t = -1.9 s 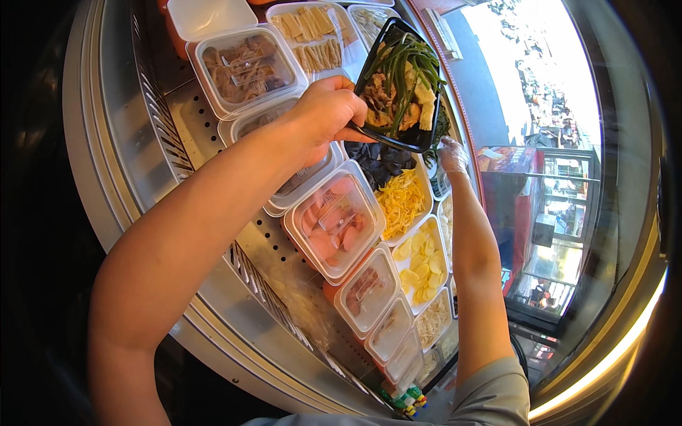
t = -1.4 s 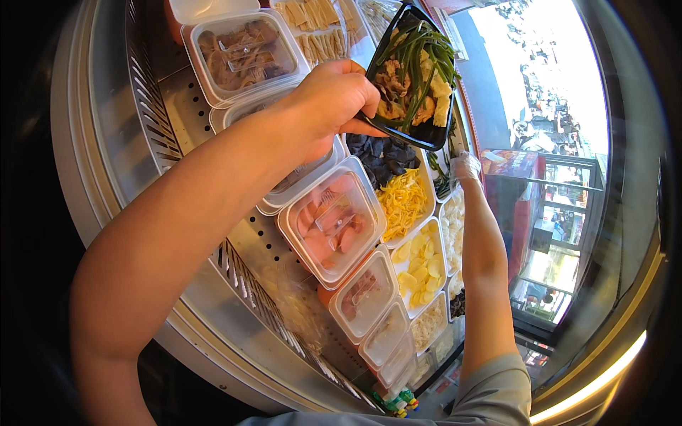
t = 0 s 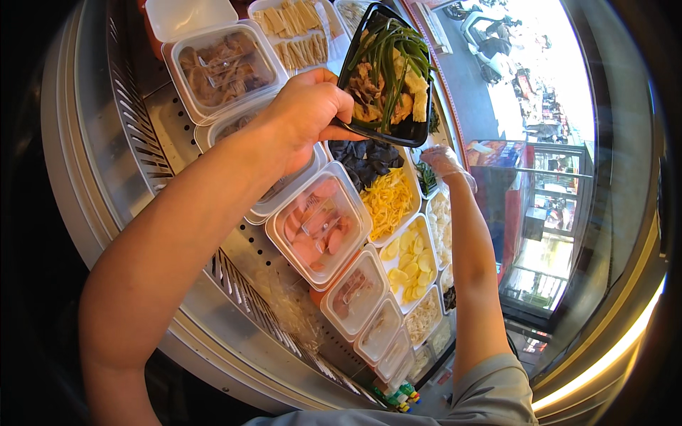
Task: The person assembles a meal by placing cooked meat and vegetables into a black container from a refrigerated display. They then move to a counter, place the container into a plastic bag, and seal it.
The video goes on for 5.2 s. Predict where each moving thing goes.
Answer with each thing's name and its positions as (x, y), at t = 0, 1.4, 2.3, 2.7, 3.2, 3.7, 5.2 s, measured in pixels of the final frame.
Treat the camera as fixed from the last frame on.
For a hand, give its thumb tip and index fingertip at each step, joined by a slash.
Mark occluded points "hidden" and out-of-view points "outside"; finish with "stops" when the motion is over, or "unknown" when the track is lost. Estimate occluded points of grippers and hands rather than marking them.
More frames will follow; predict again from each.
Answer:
black food container with meat and vegetables: (388, 76) (370, 76) (374, 78) (377, 81) (384, 82) (354, 139) hidden
left hand: (350, 111)/(352, 96) (344, 114)/(340, 100) (344, 113)/(348, 99) (341, 114)/(341, 100) (348, 116)/(349, 102) (254, 202)/(267, 168) unknown
right hand: (421, 157)/(421, 156) (428, 165)/(431, 164) (438, 184)/(434, 180) (433, 177)/(425, 174) (445, 168)/(446, 158) (409, 216)/(411, 203) outside

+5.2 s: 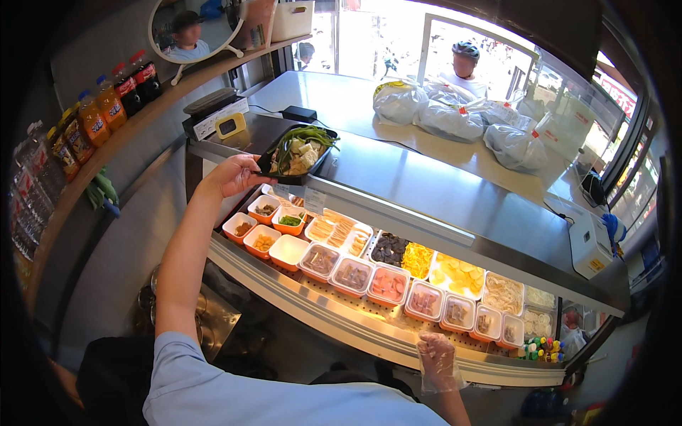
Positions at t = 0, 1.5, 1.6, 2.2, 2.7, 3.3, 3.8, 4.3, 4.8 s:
black food container with meat and vegetables: (298, 153) hidden hidden hidden (313, 146) stops
gray cleaning cloth: hidden hidden hidden hidden hidden (364, 180) (386, 154) (358, 151) (372, 155)
left hand: (254, 166)/(266, 160) outside outside unknown
right hand: (420, 345)/(423, 340) (403, 296)/(395, 285) (381, 317)/(375, 307) outside outside (346, 171)/(344, 167) (378, 136)/(376, 132) (345, 147)/(345, 142) (348, 152)/(346, 146)

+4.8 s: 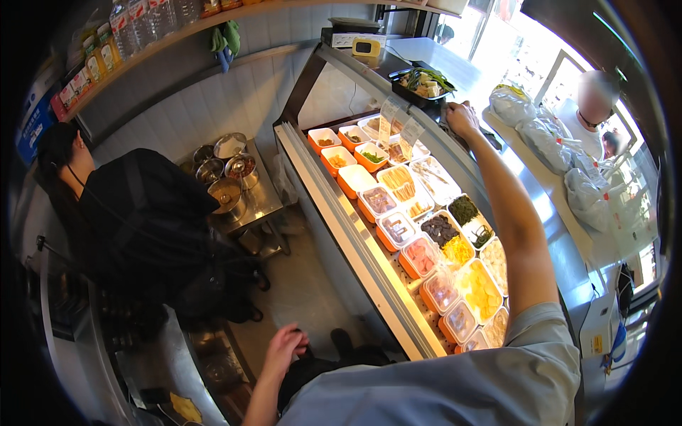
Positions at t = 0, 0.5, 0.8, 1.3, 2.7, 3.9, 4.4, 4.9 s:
gray cleaning cloth: (469, 126) (474, 152) (463, 128) (447, 144) hidden hidden hidden hidden
left hand: (298, 336)/(295, 324) (199, 268)/(200, 249) (237, 328)/(239, 319) (286, 307)/(292, 297) (273, 405)/(275, 403) outside unknown
right hand: (449, 111)/(450, 106) (473, 144)/(477, 138) (454, 116)/(457, 113) (440, 141)/(437, 132) (355, 169)/(363, 169) outside outside outside

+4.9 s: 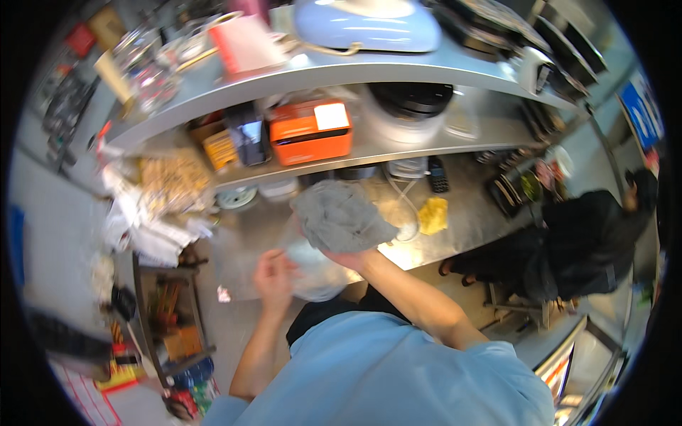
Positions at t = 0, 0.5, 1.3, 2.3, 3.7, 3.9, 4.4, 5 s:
gray cleaning cloth: (339, 216) (355, 215) (275, 262) (268, 229) (402, 250) (409, 234) (438, 259) (484, 226)
clear plastic lid: (312, 266) (307, 253) (245, 236) (247, 340) (273, 265) (268, 263) stops
black and silver stapler: (374, 228) (374, 228) (374, 228) (374, 228) (374, 228) (379, 217) (385, 193) (385, 193)
left hand: (284, 256)/(285, 252) (263, 265)/(265, 265) (231, 257)/(237, 257) (232, 348)/(238, 346) (276, 261)/(266, 250) (366, 246)/(374, 226) (432, 233)/(438, 224) (437, 223)/(437, 220)
right hand: (333, 220)/(312, 219) (344, 218)/(338, 206) (293, 254)/(300, 244) (271, 246)/(269, 237) (396, 275)/(391, 266) (402, 255)/(397, 247) (410, 270)/(410, 259) (458, 246)/(460, 238)

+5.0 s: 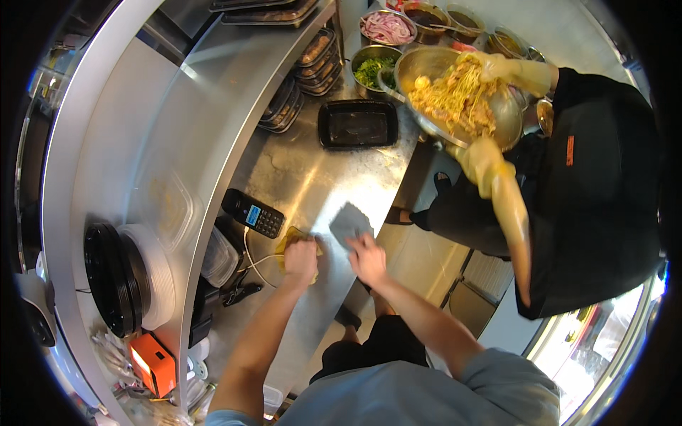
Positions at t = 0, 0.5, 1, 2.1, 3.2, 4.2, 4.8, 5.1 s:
gray cleaning cloth: (350, 225) (332, 274) (267, 326) (256, 321) stops
yellow cloth: (297, 245) (303, 172) (302, 180) stops
white plastic bag with yellow logo: hidden hidden hidden outside (253, 389) (253, 359) (266, 350) (263, 351)
left hand: (311, 250)/(309, 246) (299, 197)/(298, 189) (289, 389)/(284, 386) outside (247, 385)/(242, 378) (263, 375)/(261, 372) (262, 355)/(256, 348) (273, 353)/(265, 340)
right hand: (354, 250)/(349, 239) (339, 303)/(333, 292) (291, 331)/(280, 326) outside (223, 383)/(216, 382) (279, 334)/(264, 321) (284, 337)/(273, 327) (267, 345)/(257, 339)

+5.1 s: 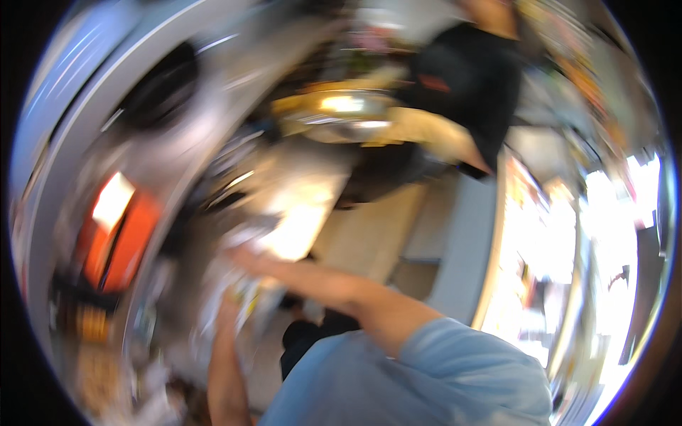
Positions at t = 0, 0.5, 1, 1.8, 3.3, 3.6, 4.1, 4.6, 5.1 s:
black and silver stapler: (228, 192) (228, 192) (228, 192) (228, 192) (228, 192) (228, 192) (218, 189) (234, 262) (243, 271)
white plastic bag with yellow logo: (234, 279) (214, 260) (214, 260) (214, 260) (214, 260) (218, 268) (220, 269) (214, 279) (211, 281)
paper order receipt: hidden (559, 181) (563, 163) (127, 220) (244, 289) (242, 292) (247, 297) (241, 301) (237, 312)
left hand: (240, 293)/(230, 280) (225, 263)/(215, 252) (378, 245)/(364, 246) (265, 316)/(259, 309) (224, 280)/(222, 276) (235, 290)/(227, 283) (243, 294)/(233, 292) (245, 292)/(230, 290) (242, 294)/(225, 292)
right hand: (242, 266)/(232, 257) (499, 208)/(501, 207) (550, 169)/(551, 171) (138, 196)/(128, 195) (257, 288)/(253, 289) (259, 259)/(257, 258) (238, 191)/(227, 175) (225, 246)/(220, 248) (229, 263)/(226, 259)

